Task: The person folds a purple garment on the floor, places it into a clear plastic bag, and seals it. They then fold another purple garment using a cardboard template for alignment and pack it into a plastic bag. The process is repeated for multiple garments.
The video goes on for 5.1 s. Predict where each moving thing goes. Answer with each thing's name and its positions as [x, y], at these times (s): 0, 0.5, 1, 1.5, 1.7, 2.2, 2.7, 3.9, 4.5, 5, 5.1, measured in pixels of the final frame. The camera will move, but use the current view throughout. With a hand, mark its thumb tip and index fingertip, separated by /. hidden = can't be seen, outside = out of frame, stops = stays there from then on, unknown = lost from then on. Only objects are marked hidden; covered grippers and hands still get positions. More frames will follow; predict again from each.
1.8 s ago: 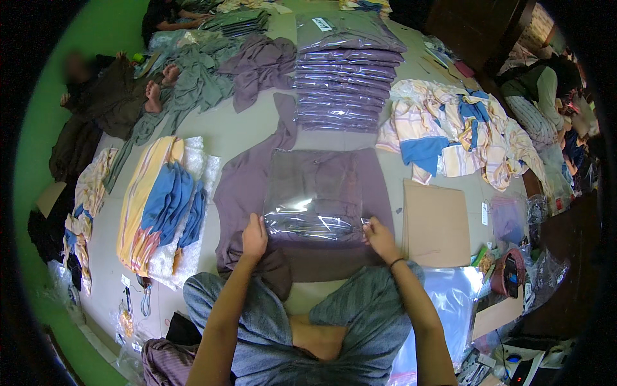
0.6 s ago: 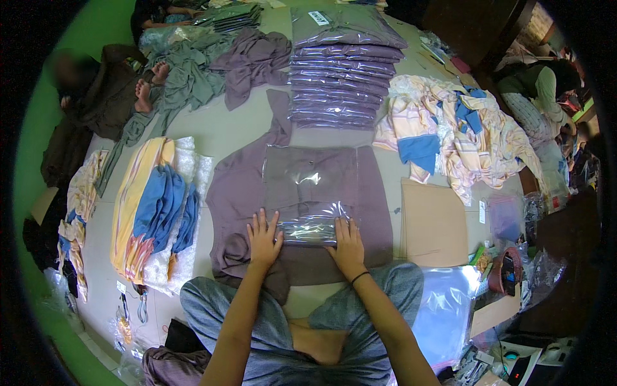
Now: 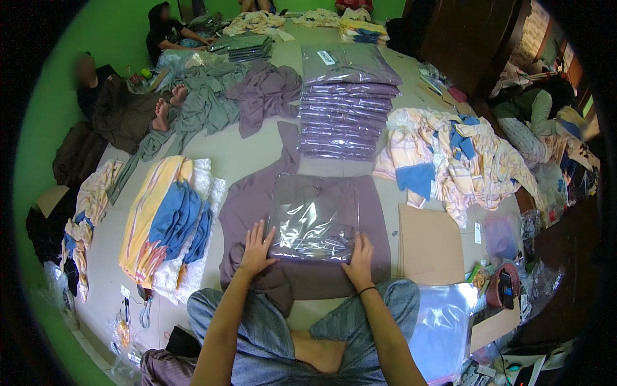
folded purple shirt in clear plastic bag: [314, 218] [312, 188] [312, 243] [312, 243] [313, 242] [314, 243] [316, 241] [341, 59] [346, 62] stops
purple long-sleeved shirt: [289, 266] [289, 266] [289, 266] [289, 266] [289, 266] [289, 266] [289, 266] [304, 228] [309, 233] stops
left hand: [278, 260]/[276, 230] [256, 173]/[228, 140] [307, 247]/[301, 227] [308, 252]/[306, 234] unknown
right hand: [342, 262]/[352, 236] [373, 186]/[383, 162] [314, 248]/[326, 230] [314, 252]/[325, 234] [314, 253]/[325, 234] [315, 267]/[325, 247] [329, 276]/[325, 255] [349, 89]/[340, 69] [388, 76]/[396, 85] [391, 82]/[397, 96] [390, 82]/[395, 98]

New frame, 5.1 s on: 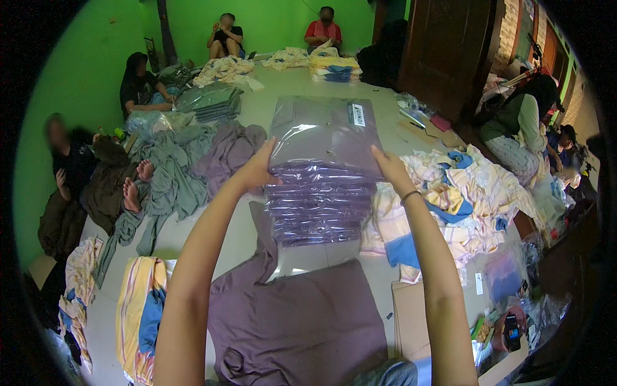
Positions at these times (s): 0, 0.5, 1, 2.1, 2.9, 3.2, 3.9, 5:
purple long-sleeved shirt: [299, 323] [299, 323] [299, 323] [296, 323] [306, 358] [299, 324] [298, 330] [296, 330]
left hand: [280, 184]/[272, 138] [274, 188]/[258, 137] outside/[236, 376] [239, 352]/[219, 348] outside [244, 364]/[226, 342] [248, 368]/[243, 362] [242, 372]/[242, 367]
right hand: [372, 148]/[379, 161] [397, 153]/[390, 160] outside/[400, 374] outside [383, 349]/[392, 338] [397, 332]/[400, 329] [422, 358]/[422, 353] [342, 360]/[342, 354]

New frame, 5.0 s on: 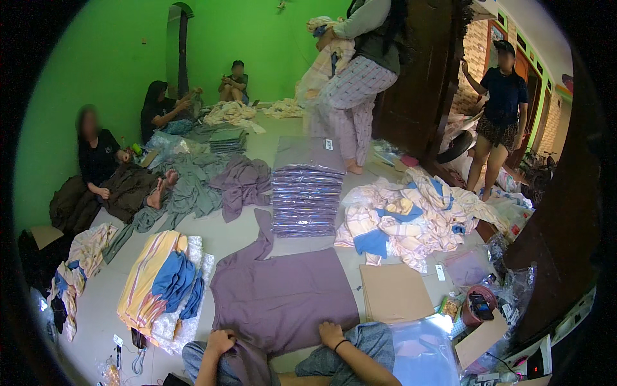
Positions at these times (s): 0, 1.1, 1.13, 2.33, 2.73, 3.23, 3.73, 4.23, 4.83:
purple long-sleeved shirt: [283, 297] [284, 299] [284, 299] [288, 293] [288, 293] [288, 293] [288, 293] [288, 293] [312, 286]
brown cardboard folding template: [395, 292] [395, 292] [395, 292] [396, 293] [396, 292] [435, 291] [343, 323] [282, 292] [251, 291]
left hand: [233, 338]/[233, 337] [246, 311]/[231, 296] [246, 308]/[233, 293] [328, 345]/[338, 333] [331, 344]/[338, 336] [333, 345]/[328, 336] [315, 345]/[311, 326] [239, 315]/[236, 307] [226, 328]/[224, 333]
right hand: [322, 335]/[322, 331] [320, 312]/[328, 291] [320, 308]/[327, 288] [371, 325]/[390, 305] [374, 320]/[381, 311] [444, 316]/[445, 309] [331, 382]/[338, 354] [314, 328]/[298, 314] [268, 328]/[258, 308]

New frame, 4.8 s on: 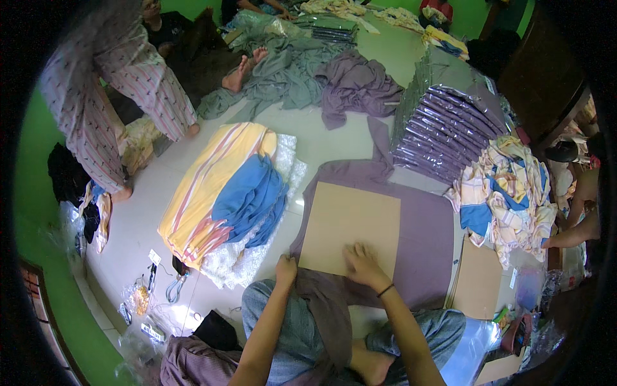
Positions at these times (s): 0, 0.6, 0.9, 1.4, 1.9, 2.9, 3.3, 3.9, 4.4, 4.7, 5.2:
purple long-sleeved shirt: [410, 236] [409, 243] [409, 244] [412, 248] [419, 245] [400, 248] [400, 255] [355, 239] [382, 250] [381, 254] [372, 250]
brown cardboard folding template: [351, 232] [352, 233] [356, 235] [357, 240] [359, 245] [367, 231] stops
left hand: [294, 256]/[290, 260] [301, 261]/[289, 257] [304, 258]/[301, 231] [302, 266]/[333, 236] [298, 264]/[329, 239] [290, 253]/[304, 245] [297, 258]/[308, 239] [296, 260]/[310, 239] [284, 258]/[299, 238] [288, 257]/[295, 247] [297, 257]/[304, 255]
right hand: [346, 272]/[344, 245] [318, 269]/[321, 238] [320, 266]/[321, 239] [325, 385]/[311, 368] [365, 289]/[347, 284] [448, 287]/[446, 283] [392, 226]/[392, 216] [370, 169]/[374, 161] [459, 238]/[455, 230] [440, 276]/[440, 277] [423, 274]/[433, 269]

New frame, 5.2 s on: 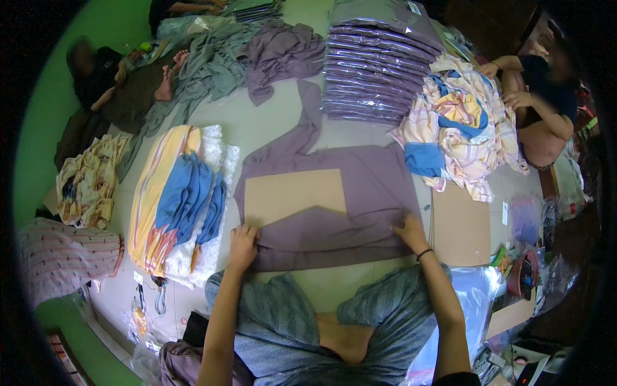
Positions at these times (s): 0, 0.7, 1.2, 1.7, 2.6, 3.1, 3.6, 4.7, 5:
left hand: [252, 240]/[257, 237] [260, 249]/[260, 243] [273, 254]/[274, 250] [251, 244]/[246, 229] [304, 218]/[295, 198] unknown
right hand: [393, 227]/[404, 220] [397, 225]/[401, 215] [394, 227]/[402, 205] [386, 224]/[395, 200] [297, 130]/[301, 130] [293, 129]/[306, 127] [284, 136]/[307, 120] [400, 169]/[396, 165] [416, 191]/[414, 182]

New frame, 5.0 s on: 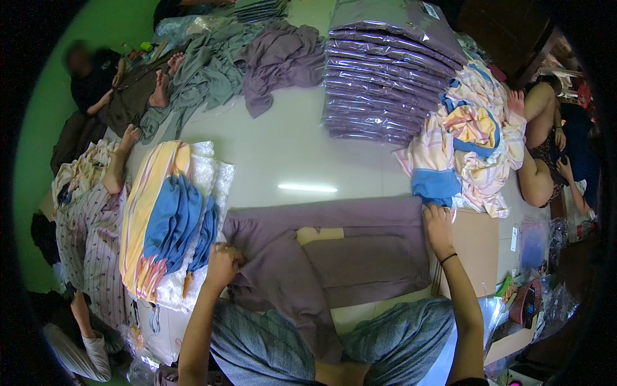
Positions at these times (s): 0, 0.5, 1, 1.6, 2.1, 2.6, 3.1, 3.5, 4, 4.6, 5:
purple long-sleeved shirt: [328, 254] [331, 258] [339, 250] [330, 235] [320, 222] [323, 224] [325, 225] stops
left hand: [236, 261]/[242, 255] [295, 261]/[296, 244] [315, 233]/[318, 227] [294, 218]/[294, 216] [286, 201]/[283, 201] [289, 205]/[288, 206] [292, 209]/[289, 207] [292, 210]/[287, 207] [294, 212]/[290, 209] stops
right hand: [425, 219]/[424, 208] [403, 220]/[409, 196] [427, 328]/[435, 314] [395, 378]/[409, 363] outside outside outside outside outside outside [405, 372]/[410, 369]

